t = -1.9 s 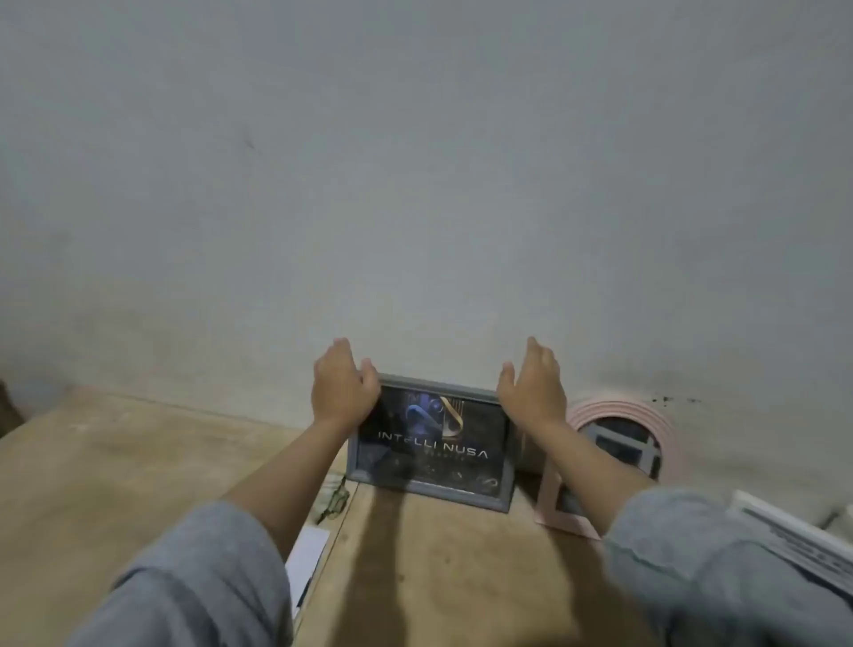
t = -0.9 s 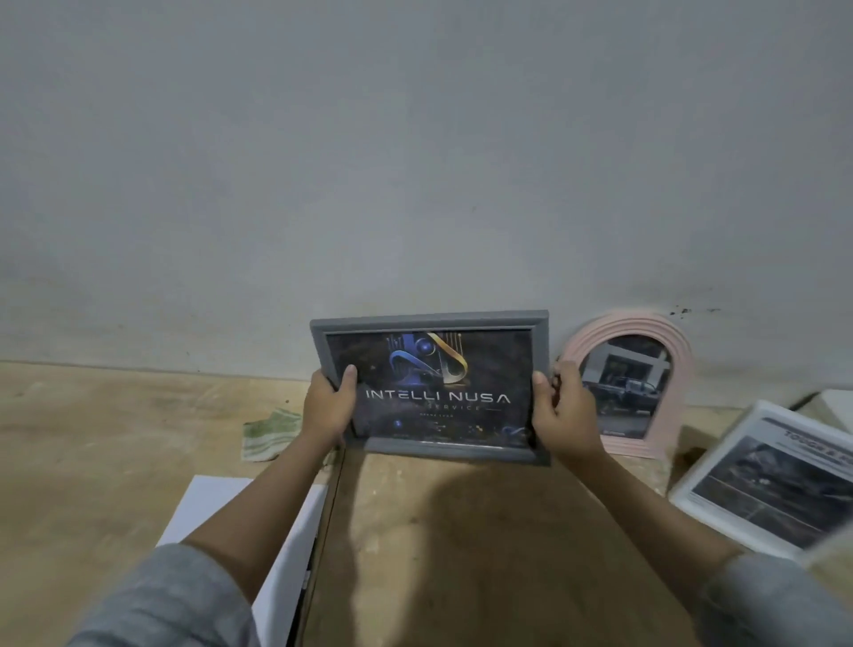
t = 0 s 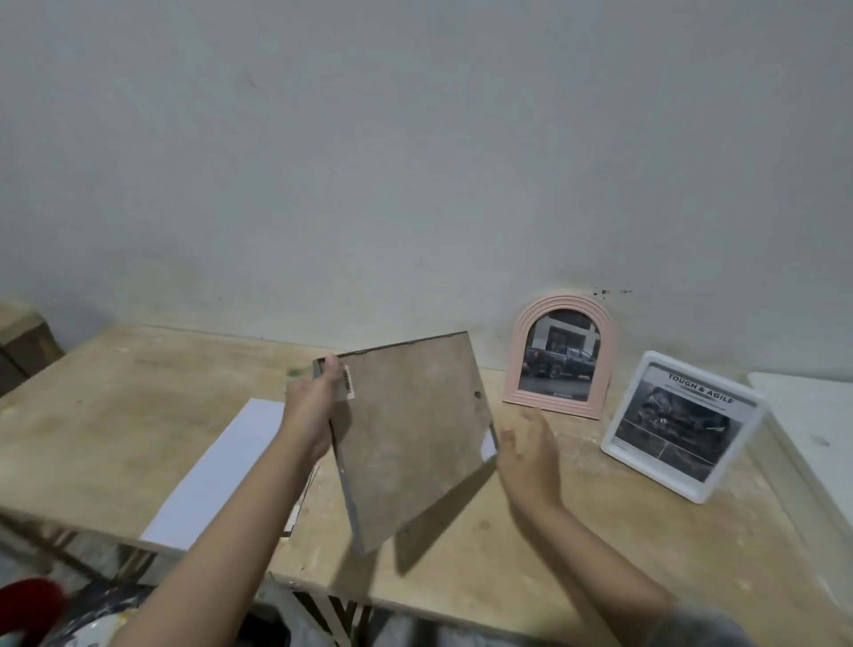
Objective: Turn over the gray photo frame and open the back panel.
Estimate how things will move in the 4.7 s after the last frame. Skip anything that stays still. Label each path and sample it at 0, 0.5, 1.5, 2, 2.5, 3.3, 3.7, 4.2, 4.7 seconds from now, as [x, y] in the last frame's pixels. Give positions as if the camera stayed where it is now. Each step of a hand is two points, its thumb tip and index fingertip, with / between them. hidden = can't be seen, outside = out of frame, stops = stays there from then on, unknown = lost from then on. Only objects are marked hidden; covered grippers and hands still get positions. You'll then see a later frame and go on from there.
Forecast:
gray photo frame: [407, 434] [441, 455] [447, 486] [449, 478] [453, 477] [447, 488] [444, 490] [435, 486] [435, 486]
brown back panel: [409, 434] [443, 455] [448, 486] [449, 478] [454, 474] [451, 480] [449, 481] [448, 480] [439, 481]
left hand: [335, 352]/[349, 371] [364, 401]/[356, 419] [463, 536]/[465, 490] [489, 564]/[521, 540] [471, 543]/[535, 542] [467, 555]/[504, 550] [472, 557]/[525, 540] [433, 549]/[409, 462] [401, 549]/[366, 491]
right hand: [505, 423]/[518, 412] [556, 466]/[546, 471] [554, 552]/[562, 507] [548, 551]/[552, 506] [547, 543]/[550, 503] [549, 545]/[546, 501] [545, 542]/[541, 505] [543, 526]/[557, 508] [524, 515]/[530, 511]

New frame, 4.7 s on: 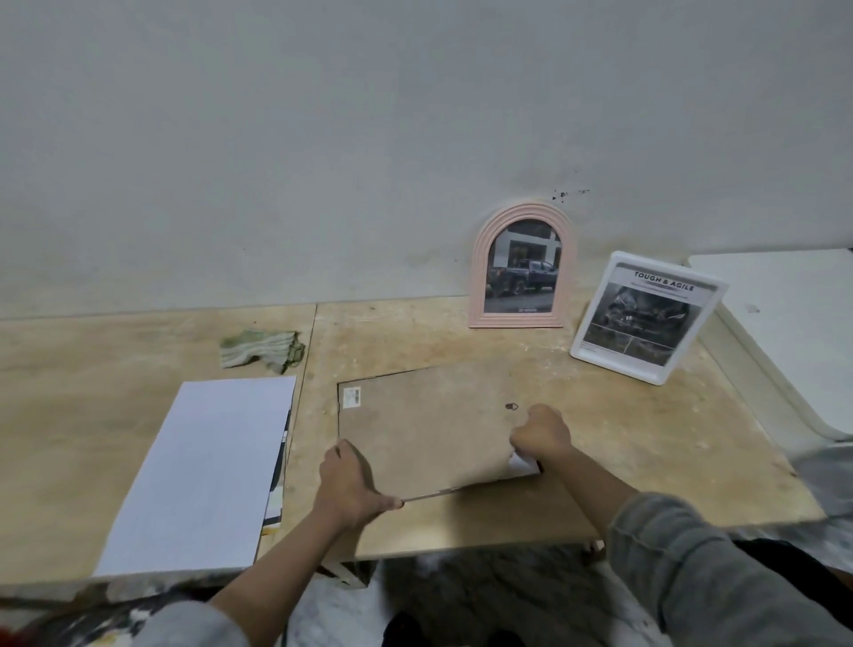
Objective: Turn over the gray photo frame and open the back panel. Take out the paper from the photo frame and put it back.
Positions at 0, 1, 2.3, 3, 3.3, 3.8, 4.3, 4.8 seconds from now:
brown back panel: [432, 427] [489, 409] [631, 464] [626, 450] stops
paper with dark logo print and white back: hidden [354, 433] [354, 433] [416, 451] [424, 453] [414, 429] [270, 427] [101, 472]
left hand: [407, 501]/[353, 453] [435, 405]/[410, 416] [564, 435]/[542, 439] [377, 416]/[342, 394] [373, 422]/[339, 387] [331, 395]/[332, 405] [174, 468]/[176, 476] outside
right hand: [517, 436]/[522, 430] [573, 418]/[586, 418] [637, 449]/[654, 418] [462, 409]/[478, 382] [459, 407]/[473, 373] [465, 375]/[489, 361] [321, 349]/[314, 351] [98, 377]/[89, 375]

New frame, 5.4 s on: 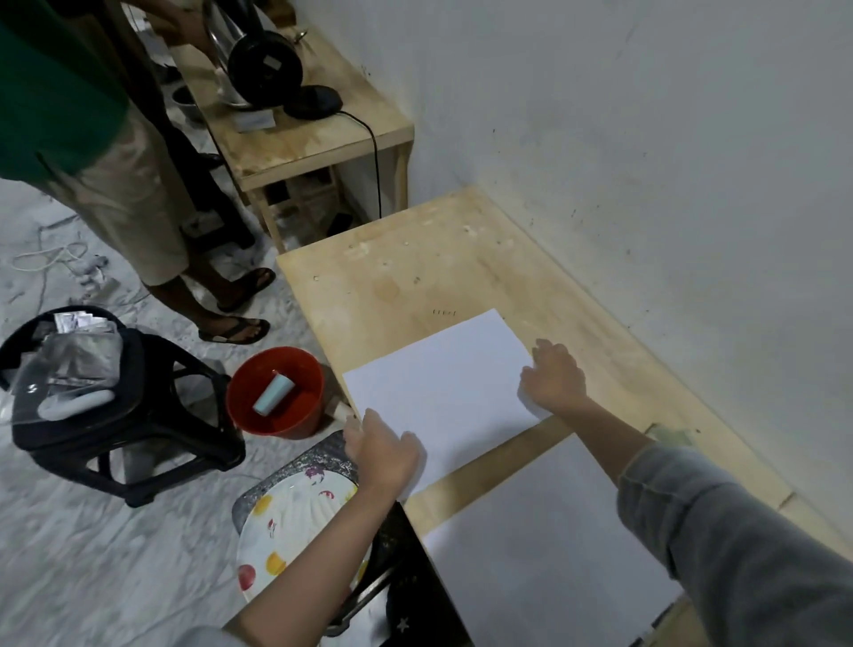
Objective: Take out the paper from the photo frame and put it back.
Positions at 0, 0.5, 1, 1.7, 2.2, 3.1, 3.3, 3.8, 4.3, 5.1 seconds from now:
white paper with blue logo print: [549, 550] [574, 596] [584, 603] [666, 639] outside outside outside outside stops
left hand: [404, 433]/[382, 423] [469, 578]/[415, 554] [498, 639]/[478, 620] [522, 611]/[518, 586] outside outside outside outside outside outside
right hand: [527, 364]/[539, 346] [608, 509]/[618, 484] [625, 558]/[641, 527] [823, 623]/[801, 599] outside outside outside outside outside outside

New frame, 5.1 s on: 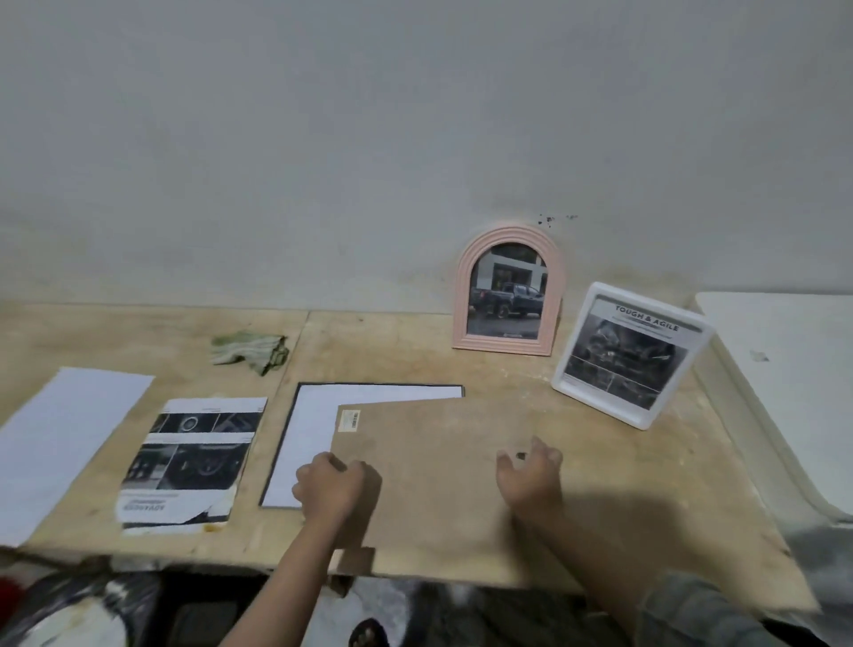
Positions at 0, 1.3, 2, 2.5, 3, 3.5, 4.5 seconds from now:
brown back panel: [433, 474] [361, 442] stops
left hand: [356, 462]/[344, 472] [315, 474]/[287, 425] [290, 489]/[294, 419] [325, 488]/[297, 425] [356, 502]/[306, 416] [353, 502]/[317, 411] [349, 504]/[323, 411]
right hand: [498, 465]/[526, 461] [384, 485]/[441, 423] [394, 493]/[439, 418] [392, 496]/[437, 419] [395, 492]/[440, 417] [361, 492]/[431, 418] [364, 499]/[410, 420]

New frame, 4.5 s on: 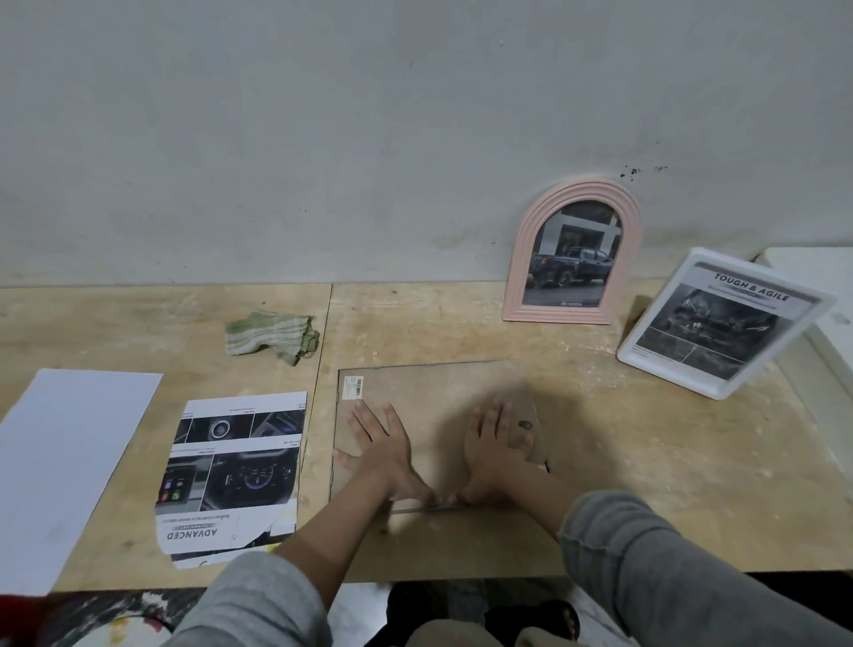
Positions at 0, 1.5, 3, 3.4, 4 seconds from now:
gray photo frame: [435, 435] [435, 435] [434, 411] [429, 403] [440, 407]
brown back panel: [435, 435] [436, 434] [435, 410] [430, 403] [441, 408]
left hand: [435, 508]/[383, 404] [491, 452]/[427, 378] [373, 364]/[344, 381] [355, 364]/[320, 375] [369, 394]/[342, 390]
right hand: [449, 500]/[482, 408] [498, 410]/[506, 380] [512, 346]/[510, 366] [508, 322]/[512, 347] [518, 365]/[521, 341]

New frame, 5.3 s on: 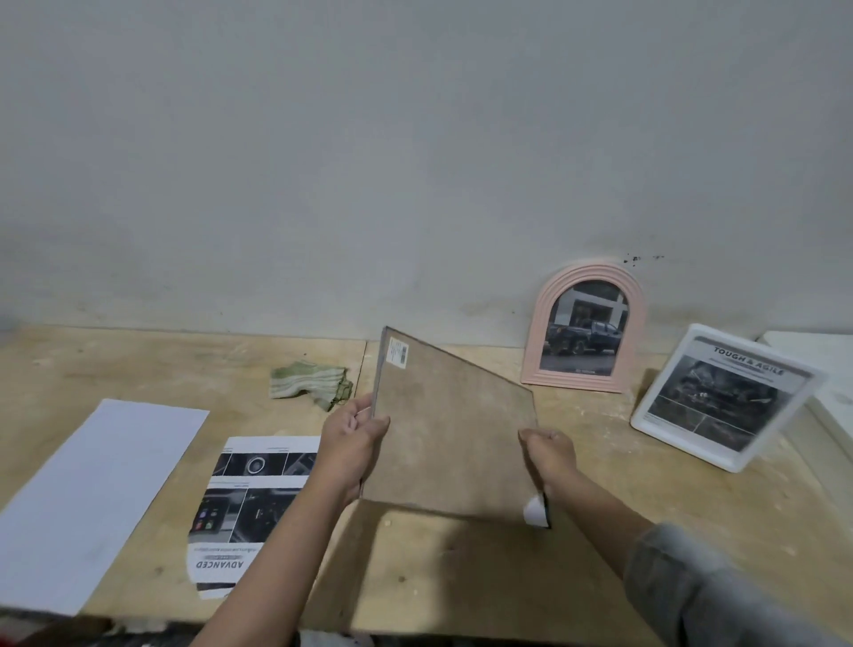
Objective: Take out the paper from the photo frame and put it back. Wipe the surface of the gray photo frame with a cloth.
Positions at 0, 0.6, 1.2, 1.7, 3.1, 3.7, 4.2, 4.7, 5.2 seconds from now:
gray photo frame: [450, 434] [449, 356] [429, 461] [305, 471] [271, 401] [392, 379] [433, 386] [392, 379] [384, 381]
white paper with blue logo print: hidden [436, 352] [429, 461] [305, 471] [268, 399] [394, 378] [436, 385] [398, 379] [388, 381]
green striped cloth: [311, 383] [311, 383] [311, 383] [311, 383] [356, 384] [459, 338] [456, 301] [464, 431] [432, 407]
left hand: [386, 420]/[385, 398] [501, 381]/[491, 329] [318, 453]/[326, 480] [190, 469]/[201, 474] [154, 381]/[159, 382] [287, 354]/[292, 351] [326, 358]/[325, 356] [283, 361]/[296, 358] [273, 367]/[284, 367]
right hand: [520, 431]/[519, 438] [490, 300]/[493, 319] [500, 372]/[490, 383] [387, 385]/[383, 398] [389, 395]/[347, 374] [490, 375]/[446, 335] [496, 327]/[454, 289] [500, 416]/[449, 414] [476, 414]/[417, 404]

